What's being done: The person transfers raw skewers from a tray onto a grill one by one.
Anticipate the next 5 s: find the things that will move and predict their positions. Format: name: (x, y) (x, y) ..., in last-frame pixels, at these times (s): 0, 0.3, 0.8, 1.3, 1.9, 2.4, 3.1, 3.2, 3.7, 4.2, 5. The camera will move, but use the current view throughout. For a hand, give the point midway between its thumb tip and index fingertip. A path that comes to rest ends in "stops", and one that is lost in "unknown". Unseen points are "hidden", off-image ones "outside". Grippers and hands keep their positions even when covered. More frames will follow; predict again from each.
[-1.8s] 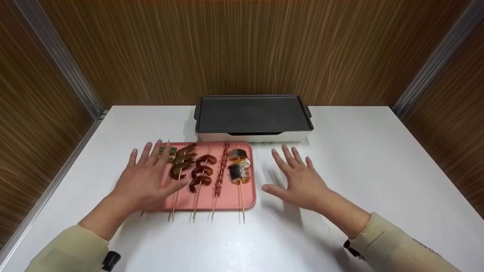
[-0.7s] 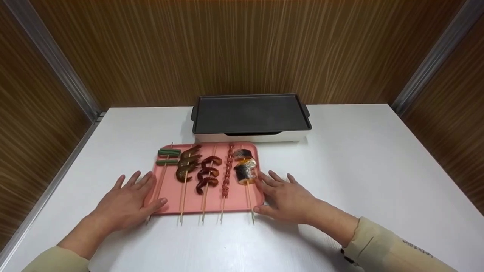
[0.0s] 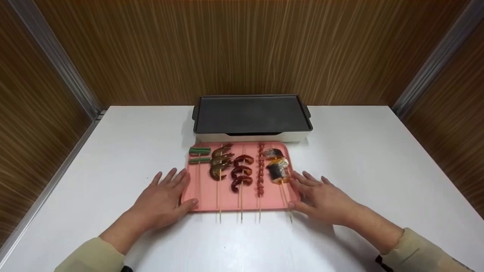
fish chunk skewer: (278, 168) (278, 168) (276, 167) (277, 168) (277, 168) (276, 167) (276, 168) (276, 168) (275, 163) (272, 124) (274, 113)

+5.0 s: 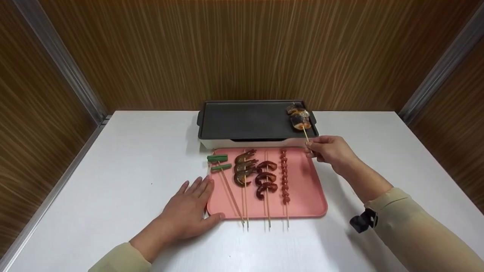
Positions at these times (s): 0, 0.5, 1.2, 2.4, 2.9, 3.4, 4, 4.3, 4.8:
right hand: (309, 143) (310, 145) (318, 166) (295, 211) (292, 213) (290, 213) (290, 214) (292, 214) (299, 217)

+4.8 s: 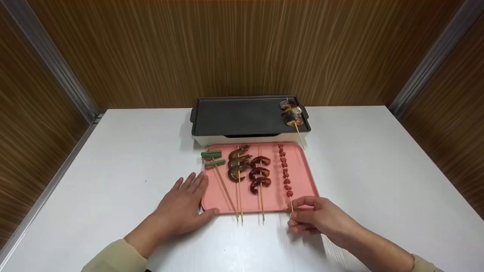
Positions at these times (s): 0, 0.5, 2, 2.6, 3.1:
thin red meat skewer: (286, 174) (281, 172) (276, 110) (275, 112) (273, 114)
right hand: (292, 210) (293, 212) (284, 141) (282, 134) (280, 135)

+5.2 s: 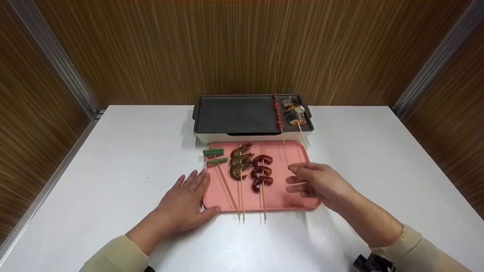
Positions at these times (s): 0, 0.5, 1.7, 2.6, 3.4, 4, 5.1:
right hand: (295, 167) (285, 190) (271, 205) (268, 206) (272, 203) (276, 202) (284, 207)

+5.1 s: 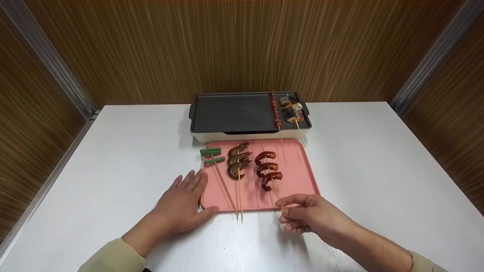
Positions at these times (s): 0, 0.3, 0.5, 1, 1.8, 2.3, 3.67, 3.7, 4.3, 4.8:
dark red octopus tentacle skewer: (268, 170) (268, 166) (269, 158) (266, 135) (264, 111) (263, 107) (255, 114) stops
right hand: (282, 206) (283, 204) (284, 197) (282, 173) (274, 142) (270, 132) (265, 134) (265, 134) (266, 141) (278, 152)

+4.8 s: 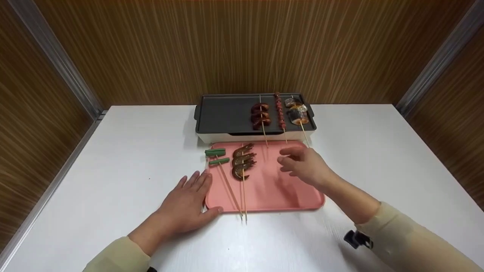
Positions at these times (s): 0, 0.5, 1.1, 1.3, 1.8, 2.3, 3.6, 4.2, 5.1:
green pepper skewer: (219, 159) (219, 159) (219, 159) (219, 159) (219, 159) (219, 159) (212, 156) (192, 142) (207, 102)
left hand: (220, 189) (217, 183) (218, 168) (223, 173) (230, 185) (236, 189) (226, 195) (207, 184) (213, 138)
right hand: (283, 154) (302, 173) (306, 188) (308, 185) (309, 185) unknown

